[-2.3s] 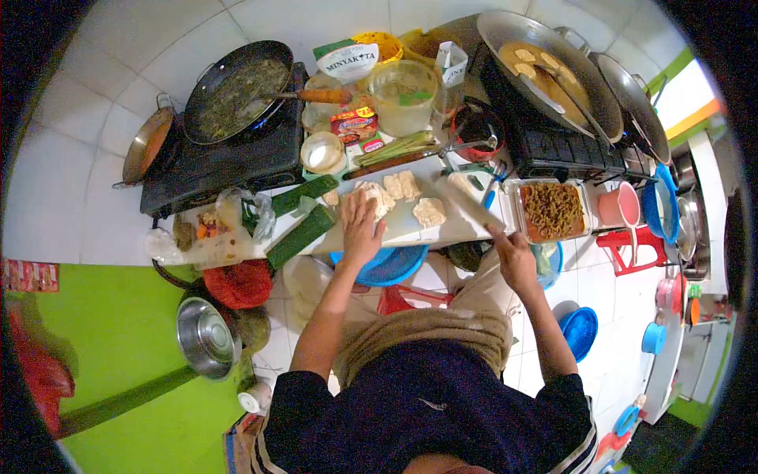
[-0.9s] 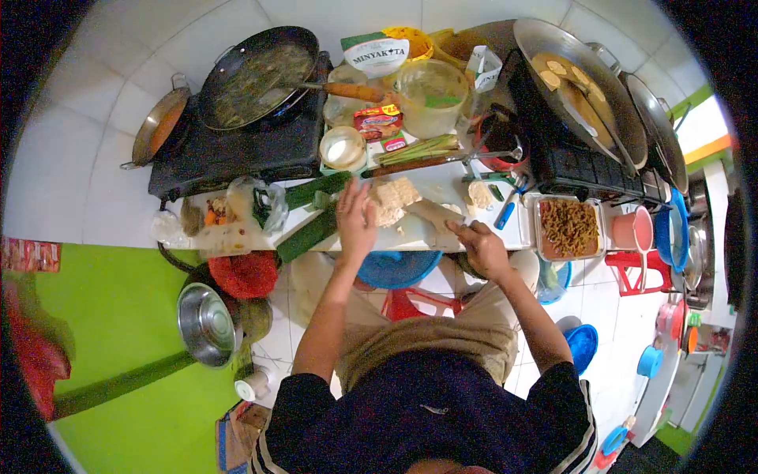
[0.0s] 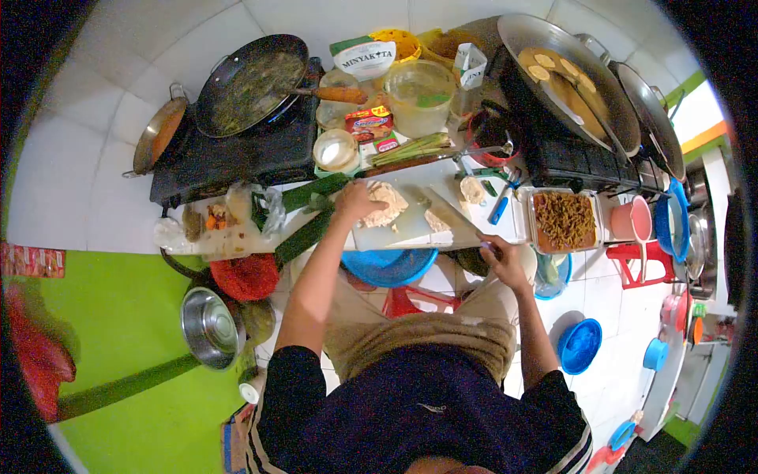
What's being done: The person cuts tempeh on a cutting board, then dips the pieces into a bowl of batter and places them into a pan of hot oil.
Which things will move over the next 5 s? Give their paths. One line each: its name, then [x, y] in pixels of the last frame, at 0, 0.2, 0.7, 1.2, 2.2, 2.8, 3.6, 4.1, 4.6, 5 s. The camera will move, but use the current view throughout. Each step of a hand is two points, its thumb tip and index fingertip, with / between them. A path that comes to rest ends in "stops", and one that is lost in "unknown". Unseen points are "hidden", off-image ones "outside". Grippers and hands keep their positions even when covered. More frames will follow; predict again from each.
knife with purple handle: [457, 219] [454, 200] [457, 205] [466, 207] stops
stack of tempeh slices: [383, 205] [382, 206] [384, 209] [389, 213] [425, 243] [425, 258] [522, 295] [551, 283] [503, 274] [572, 269]
long metal ladle: [592, 110] [592, 110] [592, 110] [592, 110] [599, 111] [619, 143] [579, 101] [613, 139] [579, 110] [585, 107]
left hand: [386, 206]/[362, 187] [388, 208]/[359, 189] [392, 209]/[376, 193] [397, 213]/[390, 193] [413, 234]/[425, 227] [412, 250]/[426, 242] [523, 287]/[518, 277] [554, 274]/[549, 265] [502, 258]/[499, 252] [577, 259]/[568, 258]
right hand: [487, 250]/[484, 236] [478, 235]/[474, 218] [490, 244]/[489, 230] [521, 295]/[520, 284] [639, 157]/[639, 144] [670, 192]/[671, 176] [611, 153]/[615, 131] [654, 190]/[658, 180] [609, 157]/[615, 144] [608, 154]/[612, 142]

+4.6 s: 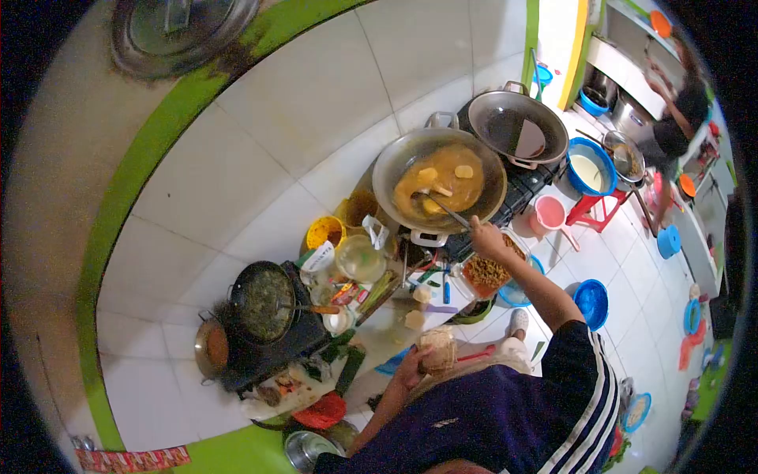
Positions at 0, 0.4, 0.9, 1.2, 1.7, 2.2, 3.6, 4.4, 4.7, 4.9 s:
stack of tempeh slices: [437, 351] [458, 337] [595, 265] [626, 230] [622, 226] [590, 203] [584, 174] [594, 157] stops
left hand: [429, 347]/[433, 340] [451, 336]/[459, 329] [590, 256]/[590, 258] [623, 220]/[624, 224] [618, 217]/[620, 220] [582, 199]/[585, 199] [585, 172]/[577, 171] [596, 159]/[587, 158] stops
right hand: [475, 235]/[476, 223] [476, 231]/[475, 220] [587, 256]/[583, 252] [640, 258]/[636, 258] [630, 257]/[626, 257] [590, 208]/[586, 211] [592, 158]/[590, 161] [599, 153]/[597, 150] [594, 152]/[595, 153] [592, 150]/[593, 153]

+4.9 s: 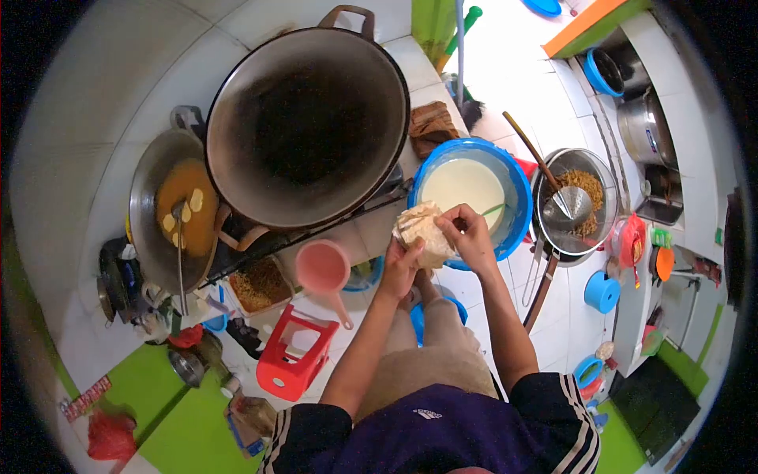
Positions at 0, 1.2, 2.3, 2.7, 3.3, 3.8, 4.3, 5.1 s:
stack of tempeh slices: [424, 233] [354, 264] [369, 278] [366, 274] [410, 259] [426, 247] [415, 241] [394, 258]
thin tempeh slice: hidden hidden hidden hidden hidden hidden [453, 222] [448, 177]
left hand: [422, 241]/[417, 220] [346, 279]/[337, 253] [359, 290]/[357, 265] [356, 282]/[362, 261] [384, 256]/[405, 241] [419, 252]/[419, 232] [408, 246]/[407, 227] [387, 263]/[385, 247]
right hand: [439, 221]/[443, 223] [353, 240]/[356, 234] [340, 150]/[344, 148] [386, 276]/[388, 261] [431, 258]/[431, 244] [444, 247]/[446, 243] [467, 210]/[468, 212] [457, 195]/[450, 178]

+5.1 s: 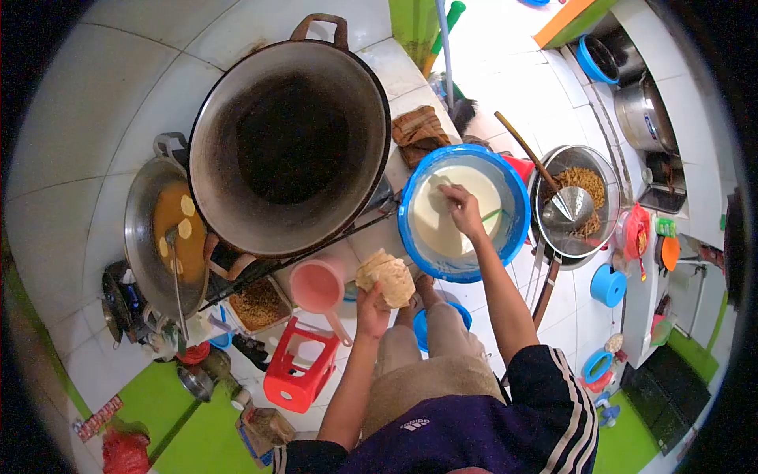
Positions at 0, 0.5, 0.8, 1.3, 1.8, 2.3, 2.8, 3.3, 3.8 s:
stack of tempeh slices: [386, 277] [388, 276] [388, 278] [389, 276] [429, 220] [401, 264] [395, 248] [418, 229] [403, 260]
thin tempeh slice: [439, 187] [438, 199] [433, 204] [453, 201] [462, 211] [321, 138] [284, 147] stops
thin tempeh slice: hidden hidden hidden hidden hidden hidden hidden [449, 236] [452, 196]
left hand: [378, 283]/[377, 266] [381, 283]/[379, 264] [382, 284]/[379, 266] [386, 285]/[381, 266] [437, 226]/[431, 208] [401, 273]/[392, 248] [400, 256]/[393, 232] [426, 238]/[418, 218] [405, 263]/[397, 245]
right hand: [450, 205]/[441, 188] [447, 206]/[440, 194] [446, 209]/[433, 197] [460, 210]/[453, 190] [483, 219]/[457, 199] [322, 142]/[305, 140] [425, 220]/[421, 216] [456, 221]/[450, 213] [459, 195]/[458, 191]

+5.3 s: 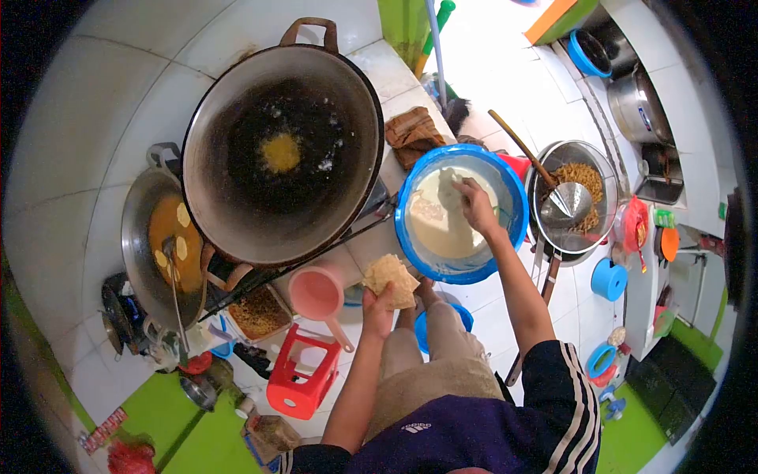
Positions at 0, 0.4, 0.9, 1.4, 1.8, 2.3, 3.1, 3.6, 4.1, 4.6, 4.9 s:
stack of tempeh slices: [391, 281] [398, 276] [436, 213] [408, 278] [396, 308] [406, 301] [406, 299] stops
thin tempeh slice: [451, 192] [450, 189] [460, 215] [316, 139] [288, 142] stops
thin tempeh slice: [426, 212] [426, 212] [426, 212] [426, 212] [426, 212] [423, 203] [450, 194] [450, 189] [425, 190] [434, 191] [451, 198]
left hand: [391, 283]/[385, 267] [401, 280]/[395, 262] [443, 224]/[439, 194] [410, 290]/[404, 259] [397, 318]/[395, 291] [405, 313]/[400, 288] [406, 311]/[401, 285] stops
right hand: [465, 203]/[453, 185] [468, 197]/[455, 185] [484, 217]/[459, 202] [317, 135]/[308, 127] [422, 162]/[416, 153] [427, 212]/[422, 196] [452, 198]/[442, 184] [465, 196]/[454, 180] [423, 200]/[423, 189] [435, 196]/[433, 187] [446, 203]/[459, 189]

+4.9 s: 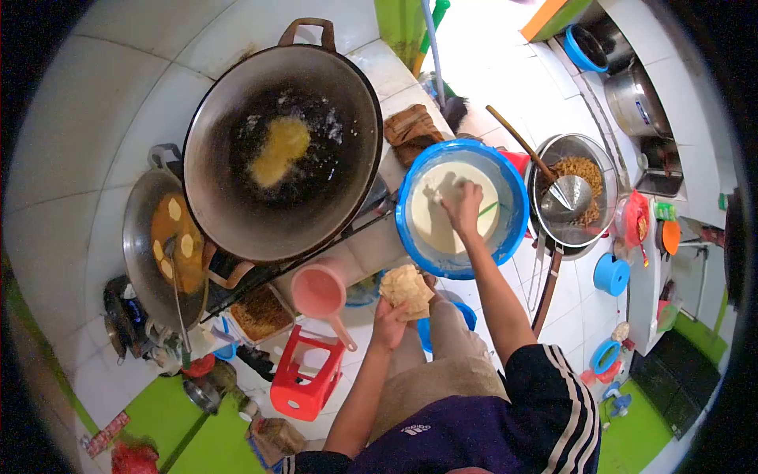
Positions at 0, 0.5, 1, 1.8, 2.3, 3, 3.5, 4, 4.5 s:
stack of tempeh slices: [405, 292] [407, 291] [407, 288] [405, 289] [401, 293] [401, 296] [401, 291] [393, 298] [385, 288]
thin tempeh slice: [451, 193] [441, 182] [432, 191] [443, 202] [448, 205] [452, 205] [476, 197] [326, 159] [303, 151]
left hand: [409, 304]/[402, 277] [408, 302]/[402, 278] [407, 299]/[400, 276] [408, 302]/[403, 277] [404, 305]/[397, 279] [403, 308]/[397, 282] [405, 305]/[400, 274] [398, 310]/[389, 279] [385, 302]/[379, 273]
right hand: [446, 198]/[459, 185] [440, 186]/[443, 171] [432, 192]/[440, 182] [442, 199]/[450, 190] [447, 202]/[454, 192] [454, 202]/[454, 197] [483, 199]/[482, 196] [348, 148]/[343, 144] [366, 155]/[351, 142]

